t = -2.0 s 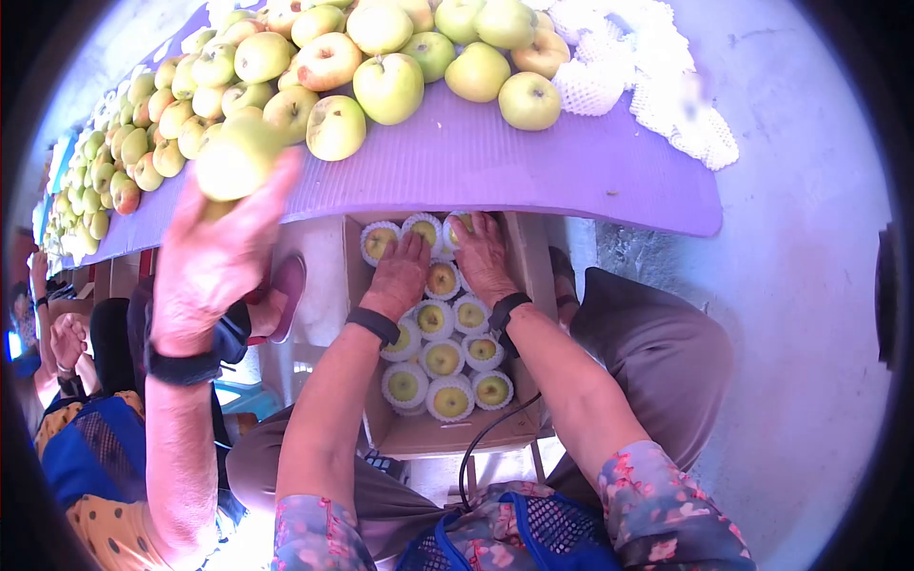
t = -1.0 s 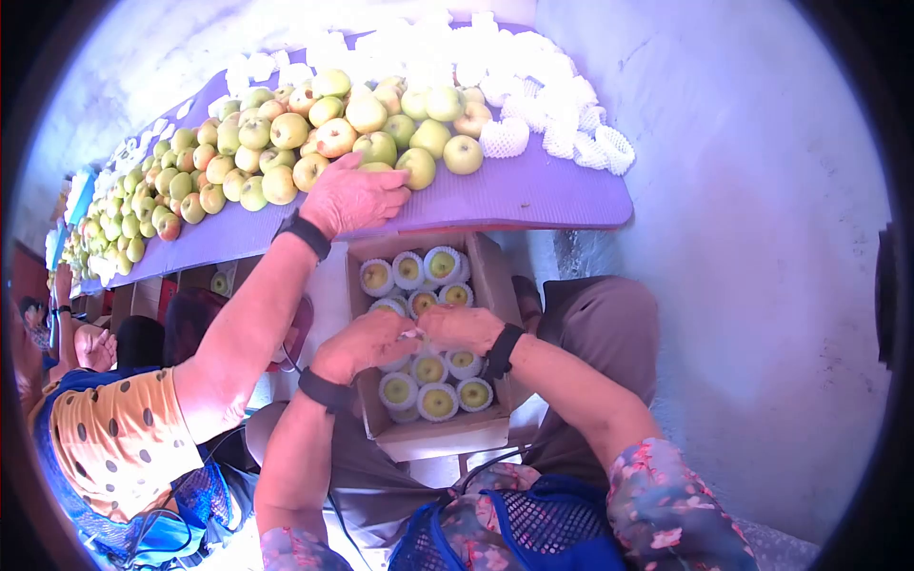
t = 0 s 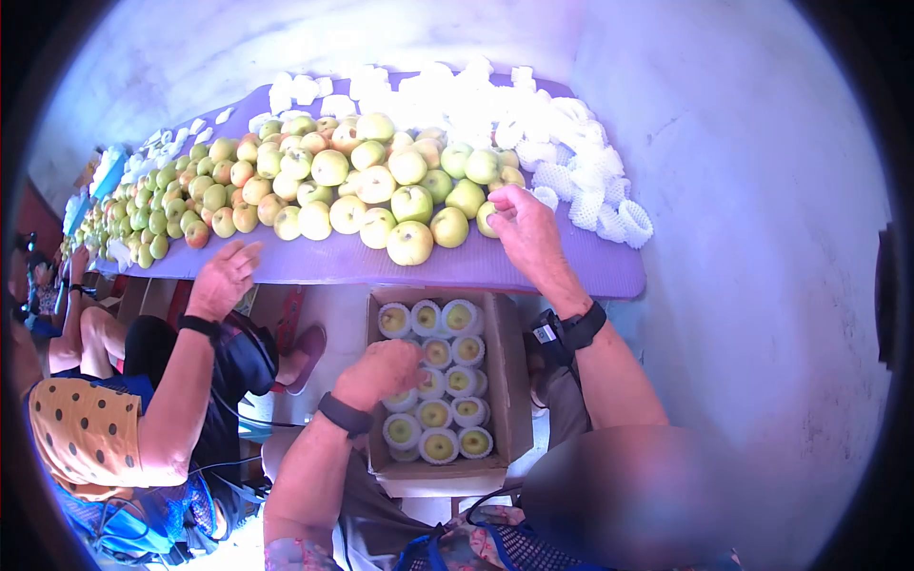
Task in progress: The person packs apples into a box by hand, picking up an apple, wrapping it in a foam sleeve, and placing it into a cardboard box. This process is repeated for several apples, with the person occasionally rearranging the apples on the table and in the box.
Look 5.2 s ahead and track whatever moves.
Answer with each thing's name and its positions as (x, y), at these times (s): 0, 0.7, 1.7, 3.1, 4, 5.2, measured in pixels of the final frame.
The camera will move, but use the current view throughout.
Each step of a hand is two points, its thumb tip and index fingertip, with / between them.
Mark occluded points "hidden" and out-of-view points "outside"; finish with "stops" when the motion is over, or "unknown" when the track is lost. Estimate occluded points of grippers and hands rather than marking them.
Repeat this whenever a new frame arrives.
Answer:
yellow-green apple: (410, 243) (410, 243) (429, 249) (468, 294) (480, 295) (436, 293)
white foam net sleeve: (544, 198) (544, 198) (544, 198) (528, 198) (540, 250) (443, 255)
left hand: (426, 376)/(410, 367) (416, 315)/(403, 305) (427, 262)/(409, 230) (441, 276)/(466, 275) (459, 288)/(475, 273) (459, 322)/(433, 261)
right hand: (493, 218)/(496, 199) (446, 226)/(443, 206) (591, 204)/(590, 192) (533, 199)/(542, 189) (540, 238)/(537, 222) (440, 264)/(451, 249)

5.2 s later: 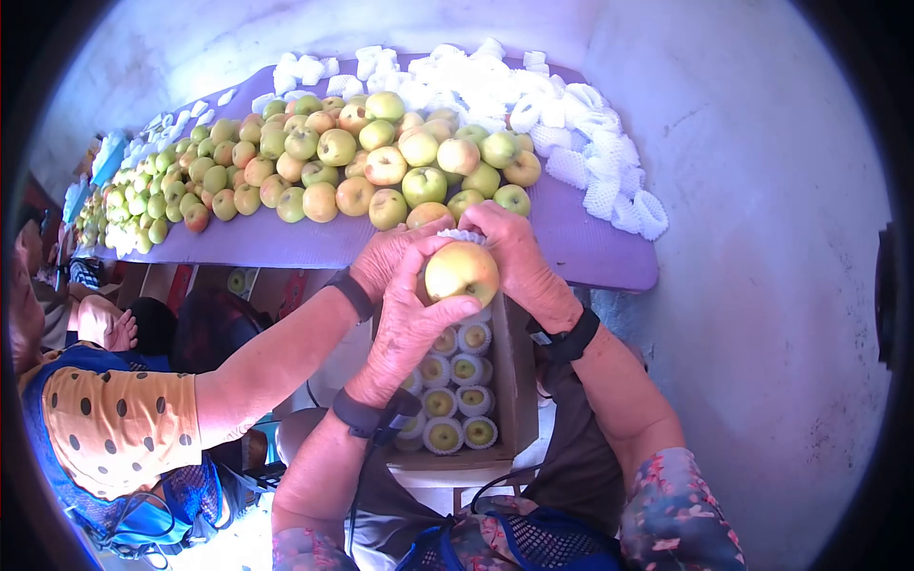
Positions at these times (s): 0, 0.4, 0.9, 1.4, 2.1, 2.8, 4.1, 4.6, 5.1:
yellow-green apple: (461, 276) (456, 277) (438, 270) (437, 270) (419, 261) (419, 261) (439, 278) (423, 259) (424, 264)
white foam net sleeve: (461, 237) (452, 231) (463, 246) (462, 270) (430, 251) (419, 262) (442, 285) (428, 259) (428, 261)
left hand: (481, 307)/(453, 243) (478, 310)/(447, 251) (466, 302)/(420, 247) (463, 291)/(416, 234) (456, 284)/(397, 234) (399, 253)/(386, 238) (450, 285)/(426, 240) (422, 264)/(418, 227) (431, 267)/(416, 240)
right hand: (458, 247)/(469, 231) (465, 238)/(465, 224) (460, 247)/(460, 233) (457, 243)/(456, 233) (438, 268)/(440, 238) (430, 253)/(431, 224) (439, 265)/(423, 254) (457, 243)/(445, 235) (467, 247)/(452, 229)

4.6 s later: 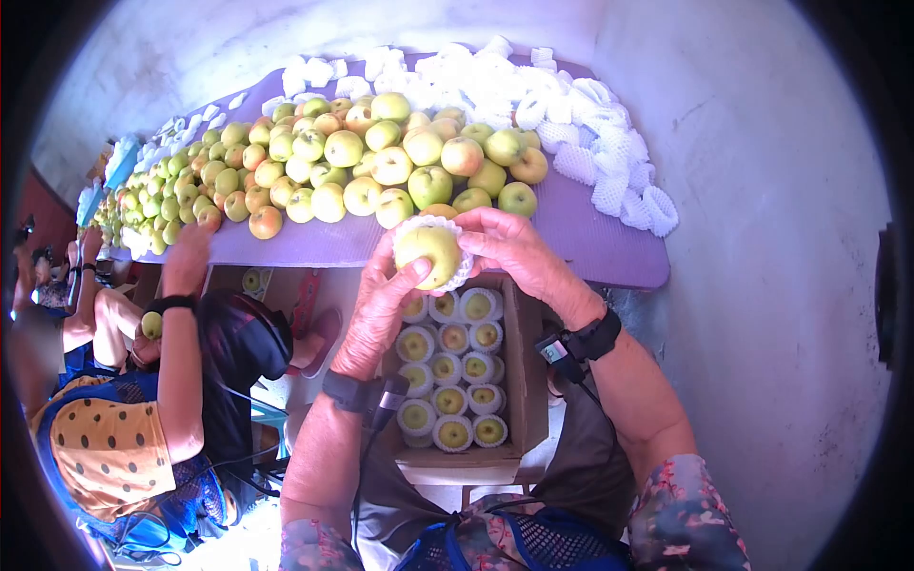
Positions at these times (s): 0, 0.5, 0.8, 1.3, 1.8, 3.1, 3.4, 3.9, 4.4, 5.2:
yellow-green apple: (427, 254) (429, 259) (420, 250) (437, 269) (434, 256) (445, 249) (431, 274) (416, 253) (418, 257) (424, 267)
left hand: (424, 259)/(423, 223) (435, 262)/(422, 236) (420, 249)/(407, 226) (439, 266)/(431, 242) (428, 252)/(430, 233) (423, 269)/(409, 243) (430, 280)/(425, 241) (411, 262)/(407, 222) (415, 261)/(404, 228) (421, 263)/(425, 236)
right hand: (460, 238)/(450, 231) (471, 242)/(457, 225) (454, 256)/(452, 230) (474, 240)/(457, 226) (435, 281)/(438, 222) (445, 250)/(451, 205) (432, 266)/(430, 216) (452, 242)/(441, 230) (455, 244)/(448, 235) (437, 309)/(413, 217)

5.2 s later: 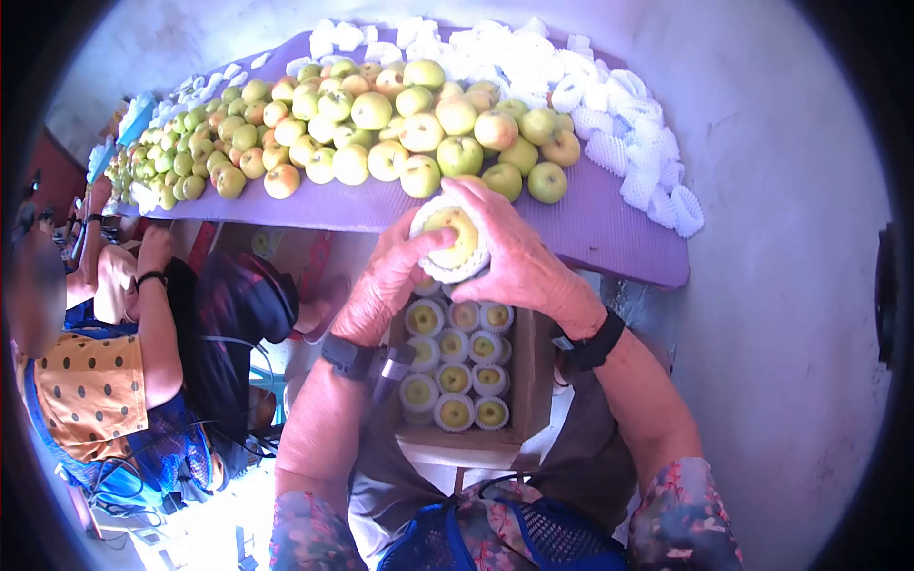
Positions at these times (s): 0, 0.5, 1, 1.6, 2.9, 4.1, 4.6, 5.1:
yellow-green apple: (451, 237) (441, 239) (463, 303) (456, 337) (501, 330) stops
white foam net sleeve: (451, 238) (439, 241) (464, 305) (456, 339) (501, 331) stops
left hand: (450, 231)/(453, 205) (439, 233)/(442, 209) (468, 308)/(467, 272) (454, 332)/(450, 328) (503, 326)/(488, 316) (502, 324)/(483, 305) (504, 317)/(485, 311) (501, 322)/(483, 314)
right hand: (460, 283)/(448, 181) (442, 283)/(434, 184) (486, 248)/(478, 213) (492, 262)/(482, 246) (511, 273)/(509, 254) (509, 275)/(511, 259) (518, 275)/(517, 256) (521, 278)/(520, 260)

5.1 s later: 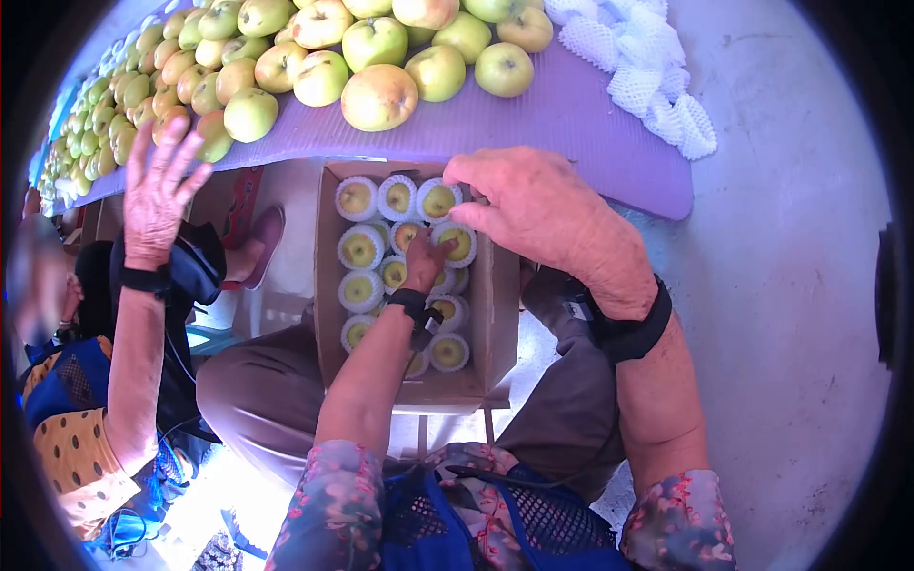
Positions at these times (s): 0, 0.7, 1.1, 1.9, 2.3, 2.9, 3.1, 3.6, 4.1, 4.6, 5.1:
red-blushed yellow apple: (378, 97) (378, 97) (378, 97) (378, 97) (376, 100) (366, 174) (371, 190) (381, 201) (369, 201) (309, 184) (292, 189)
white foam net sleeve: (631, 89) (631, 89) (631, 89) (631, 89) (631, 89) (631, 89) (629, 85) (624, 75) (470, 115) (386, 102) (309, 112)
left hand: (454, 243)/(433, 232) (442, 250)/(419, 235) (435, 243)/(428, 239) (336, 186)/(353, 193) (348, 185)/(364, 182) (297, 145)/(375, 128) (310, 152)/(385, 142) (320, 157)/(400, 158) (307, 164)/(381, 154) (221, 175)/(309, 152) (188, 197)/(282, 138)
right hand: (463, 212)/(461, 184) (470, 208)/(467, 179) (441, 212)/(433, 180) (383, 154)/(378, 78) (384, 125)/(378, 71) (397, 233)/(375, 126) (588, 80)/(619, 47) (635, 90)/(633, 77) (534, 119)/(516, 80) (452, 120)/(424, 89) (355, 153)/(340, 144)

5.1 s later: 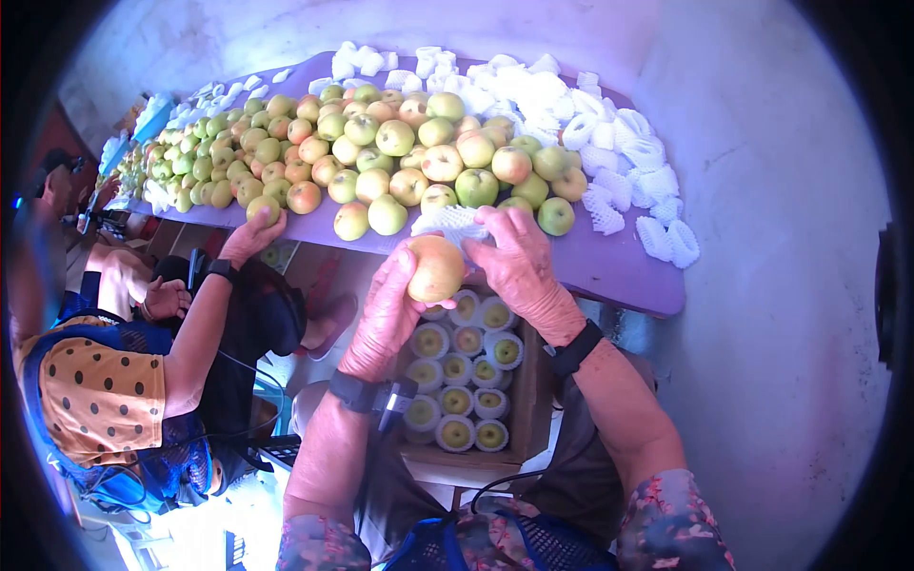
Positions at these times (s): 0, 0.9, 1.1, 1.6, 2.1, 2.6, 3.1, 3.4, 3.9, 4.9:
red-blushed yellow apple: (433, 268) (459, 282) (462, 286) (442, 266) (451, 270) (454, 258) (453, 261) (455, 259) (480, 234) (466, 270)
white foam net sleeve: (450, 226) (459, 229) (467, 234) (428, 223) (430, 224) (421, 236) (420, 259) (425, 265) (431, 266) (436, 280)
left hand: (396, 246)/(436, 236) (467, 280)/(456, 242) (473, 284)/(462, 243) (443, 259)/(417, 237) (440, 258)/(419, 235) (415, 261)/(408, 251) (420, 270)/(411, 245) (420, 260)/(408, 257) (413, 262)/(399, 257) (431, 263)/(421, 259)
right hand: (480, 255)/(475, 248) (485, 239)/(490, 229) (500, 244)/(490, 228) (472, 277)/(453, 235) (462, 304)/(449, 237) (456, 296)/(457, 234) (451, 297)/(454, 241) (454, 293)/(459, 233) (473, 271)/(479, 203) (461, 303)/(464, 240)

